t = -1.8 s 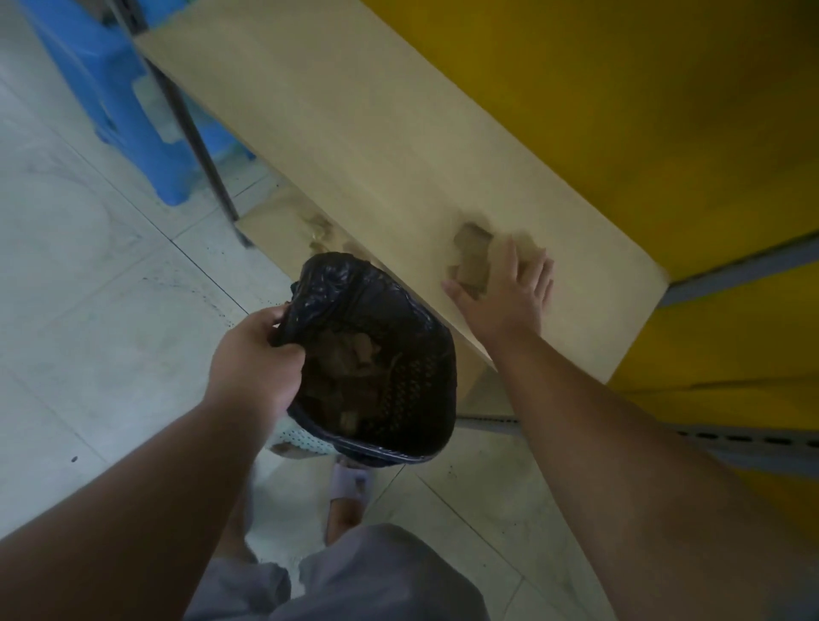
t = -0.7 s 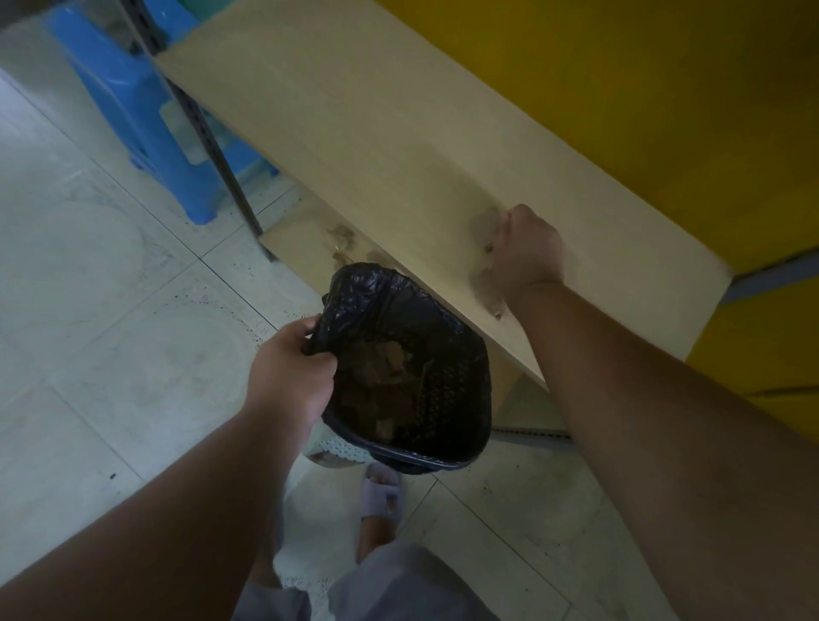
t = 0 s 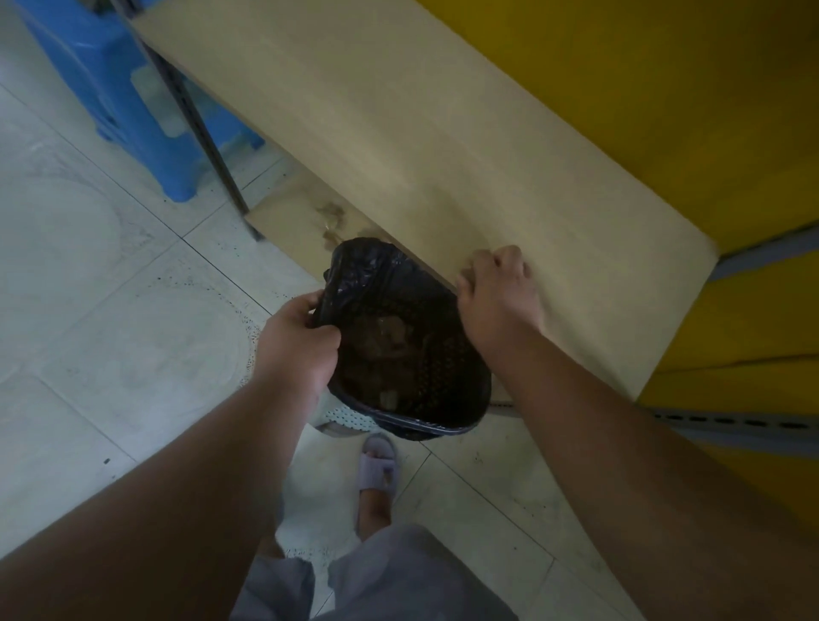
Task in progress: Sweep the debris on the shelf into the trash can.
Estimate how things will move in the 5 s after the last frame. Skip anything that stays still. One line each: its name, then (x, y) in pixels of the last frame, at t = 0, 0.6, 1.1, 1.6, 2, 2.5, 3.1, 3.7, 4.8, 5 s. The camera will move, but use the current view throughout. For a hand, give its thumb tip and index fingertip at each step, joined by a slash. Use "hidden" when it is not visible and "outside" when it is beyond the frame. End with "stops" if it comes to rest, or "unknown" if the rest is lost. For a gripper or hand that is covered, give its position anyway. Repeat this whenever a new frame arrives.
black-lined trash can: (402, 339) (280, 323) (245, 276) (215, 263) (210, 259) (211, 263) stops
crumpled clear tape scraps: (331, 220) (331, 220) (331, 220) (331, 220) (331, 220) (331, 220) (332, 219) (335, 223) (225, 252) (230, 260)
left hand: (327, 346)/(344, 295) (201, 324)/(219, 276) (194, 291)/(194, 259) (182, 289)/(169, 268) (196, 291)/(173, 280) (264, 297)/(255, 274) (263, 282)/(264, 274) (262, 277)/(263, 270) (253, 300)/(250, 296) (253, 300)/(250, 298)
right hand: (465, 276)/(477, 267) (307, 278)/(327, 257) (290, 265)/(306, 257) (255, 258)/(267, 247) (261, 257)/(269, 247) (284, 260)/(292, 251) (314, 239)/(333, 220) (332, 235)/(328, 224) (226, 259)/(230, 253) (235, 262)/(239, 258)

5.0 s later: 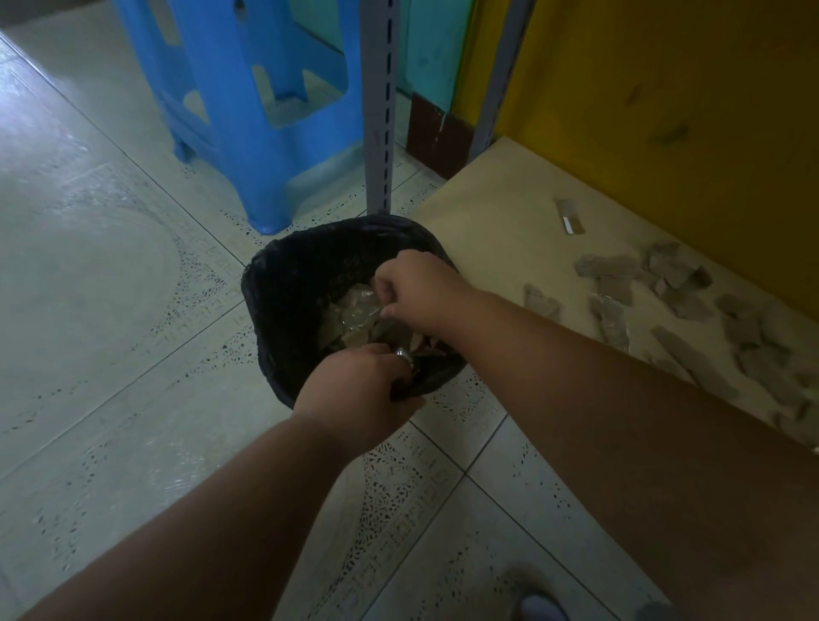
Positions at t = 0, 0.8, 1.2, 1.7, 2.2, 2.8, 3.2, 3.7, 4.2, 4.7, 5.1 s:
black-lined trash can: (346, 311) (361, 312) (363, 310) stops
small cardboard scrap: (541, 303) (532, 288) (528, 282) (502, 237) hidden hidden hidden hidden hidden hidden hidden
bunch of torn cardboard pieces: (650, 277) (650, 277) (650, 277) (650, 277) (650, 277) (650, 277) (667, 280) (645, 268) (609, 270) (592, 269) (570, 270)
left hand: (424, 391)/(412, 385) (426, 395)/(415, 384) (440, 382)/(426, 379) (454, 369)/(439, 364) (454, 370)/(443, 363) (449, 380)/(437, 376) stops
right hand: (381, 309)/(387, 301) (450, 258)/(455, 252) (523, 302)/(529, 289) (493, 258)/(499, 240) (527, 238)/(530, 228) (553, 275)/(561, 269) (574, 295)/(602, 263) (579, 277)/(608, 261) (580, 283)/(587, 257) (592, 286)/(599, 268) (553, 270)/(604, 232)

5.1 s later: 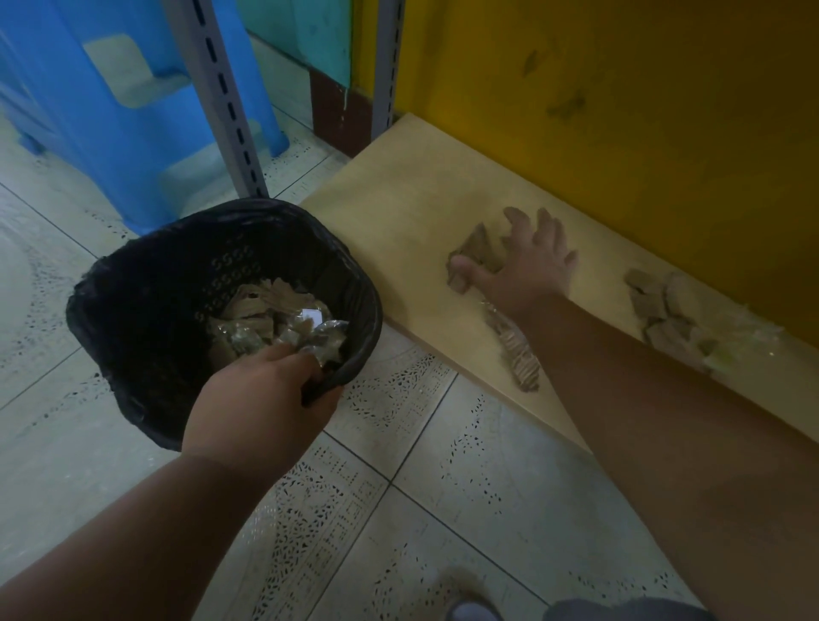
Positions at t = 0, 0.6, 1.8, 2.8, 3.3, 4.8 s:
black-lined trash can: (224, 320) (226, 319) (254, 340) (258, 342) (248, 345) (321, 391)
bunch of torn cardboard pieces: (479, 256) (472, 239) hidden hidden hidden hidden
taped corrugated cardboard strip: (514, 348) (514, 348) (514, 348) (520, 346) (266, 333) hidden
long cardboard scraps: (598, 347) (598, 347) (598, 347) (598, 347) (598, 347) (604, 374)
left hand: (337, 391)/(318, 393) (337, 389)/(316, 393) (358, 417)/(344, 414) (359, 422)/(341, 430) (365, 410)/(346, 411) (443, 451)/(421, 475)
right hand: (456, 258)/(509, 213) (483, 258)/(481, 223) (469, 327)/(503, 273) (532, 282)/(535, 272) (312, 273)/(327, 265) (608, 387)/(655, 361)

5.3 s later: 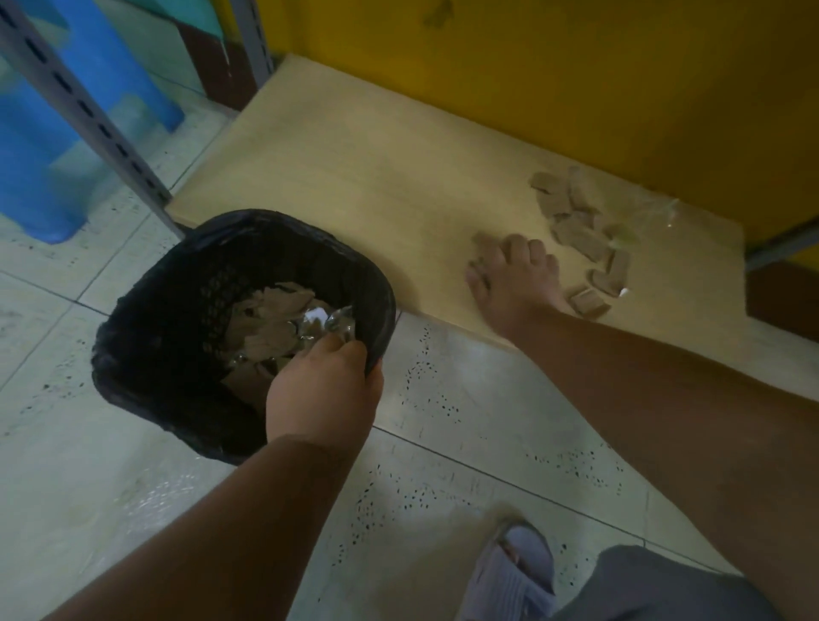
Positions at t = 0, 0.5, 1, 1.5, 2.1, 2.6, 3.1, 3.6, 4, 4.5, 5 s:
black-lined trash can: (243, 333) (244, 334) (241, 344) (258, 348) (284, 350) (293, 351) (335, 355) (349, 372) stops
long cardboard scraps: (486, 253) (501, 243) (257, 307) hidden hidden hidden hidden hidden hidden hidden hidden
cardboard scraps with clear plastic: (589, 224) (589, 224) (589, 224) (589, 224) (591, 218) (583, 221) (570, 232) (557, 242) (522, 247) (543, 257) (518, 248)
left hand: (373, 352)/(361, 367) (377, 350)/(363, 369) (368, 373)/(352, 390) (380, 387)/(361, 396) (417, 371)/(400, 390) (425, 364)/(409, 388) (461, 365)/(442, 387) (480, 361)/(467, 382) (480, 358)/(466, 385) (480, 360)/(467, 377) (480, 357)/(466, 376)
right hand: (470, 268)/(484, 238) (503, 245)/(511, 227) (258, 300)/(264, 232) (504, 304)/(515, 284) (560, 264)/(572, 269) (510, 274)/(555, 236) (556, 249)/(590, 207) (561, 246)/(588, 230) (500, 234)/(519, 186) (509, 307)/(540, 232) (504, 268)/(519, 226)

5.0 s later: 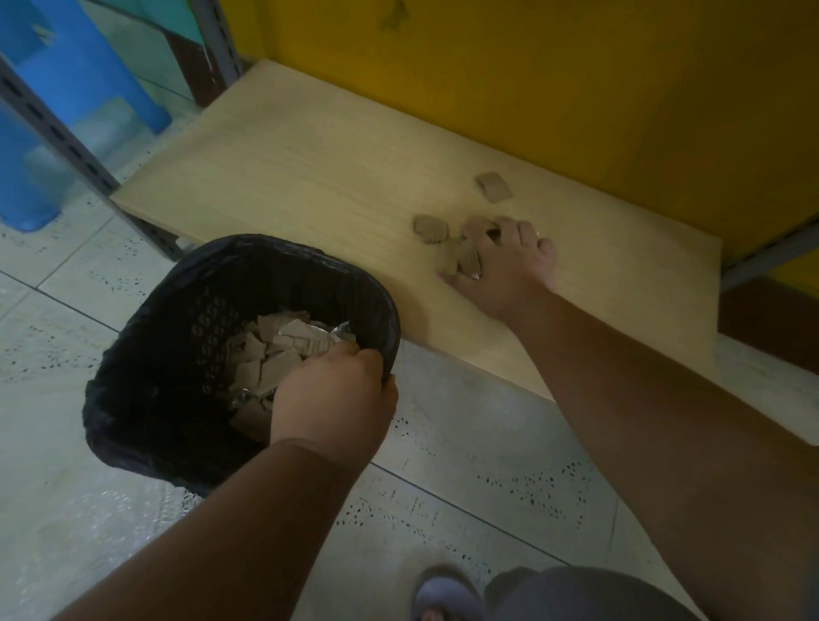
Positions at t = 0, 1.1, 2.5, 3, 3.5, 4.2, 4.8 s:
black-lined trash can: (241, 362) (224, 367) (180, 345) stops
cardboard scraps with clear plastic: (476, 253) (243, 324) hidden hidden hidden hidden hidden
small flat cardboard bits: (458, 213) (458, 213) (449, 221) (431, 211) (412, 241) (379, 266) (233, 199)
left hand: (391, 356)/(372, 374) (369, 400)/(348, 401) (319, 364)/(310, 344) (321, 377)/(309, 371) (317, 386)/(303, 379) (311, 401)/(293, 392) (316, 387)/(297, 387)
right hand: (445, 269)/(470, 229) (203, 341)/(228, 298) (395, 255)/(446, 200) (394, 232)/(425, 205) (402, 220)/(423, 201) (368, 263)/(385, 258) (202, 188)/(237, 208)

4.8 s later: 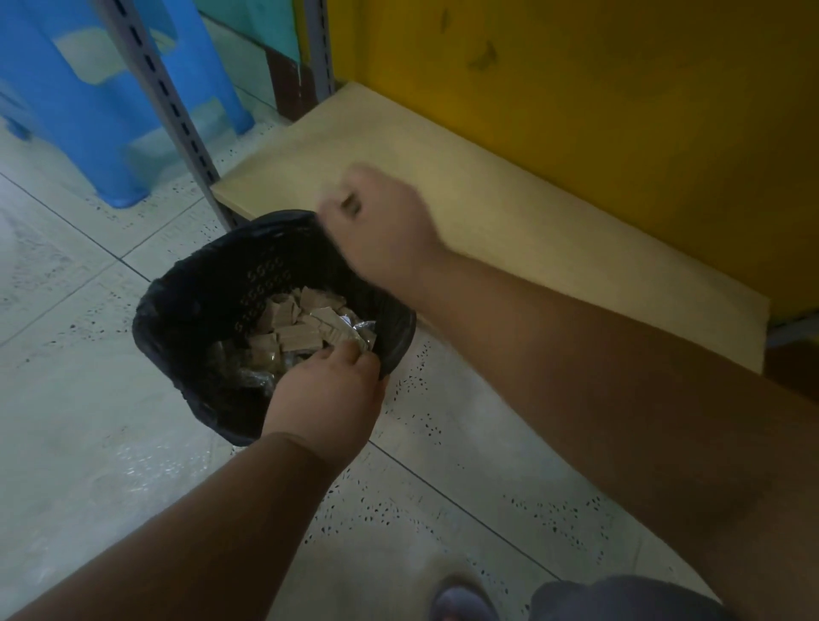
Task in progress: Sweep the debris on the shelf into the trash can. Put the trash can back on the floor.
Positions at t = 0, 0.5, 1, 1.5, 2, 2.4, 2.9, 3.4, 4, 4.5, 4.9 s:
black-lined trash can: (273, 325) (270, 321) (270, 320) (266, 322) (264, 347) (269, 389) hidden hidden hidden hidden outside
left hand: (382, 381)/(363, 379) (383, 361)/(373, 348) (385, 361)/(375, 343) (370, 383)/(354, 356) (172, 393)/(129, 356) (75, 454)/(90, 379) unknown
right hand: (325, 193)/(346, 213) (357, 221)/(347, 218) (419, 272)/(432, 273) (343, 238)/(347, 228) (327, 259)/(343, 260) (385, 294)/(401, 296) unknown

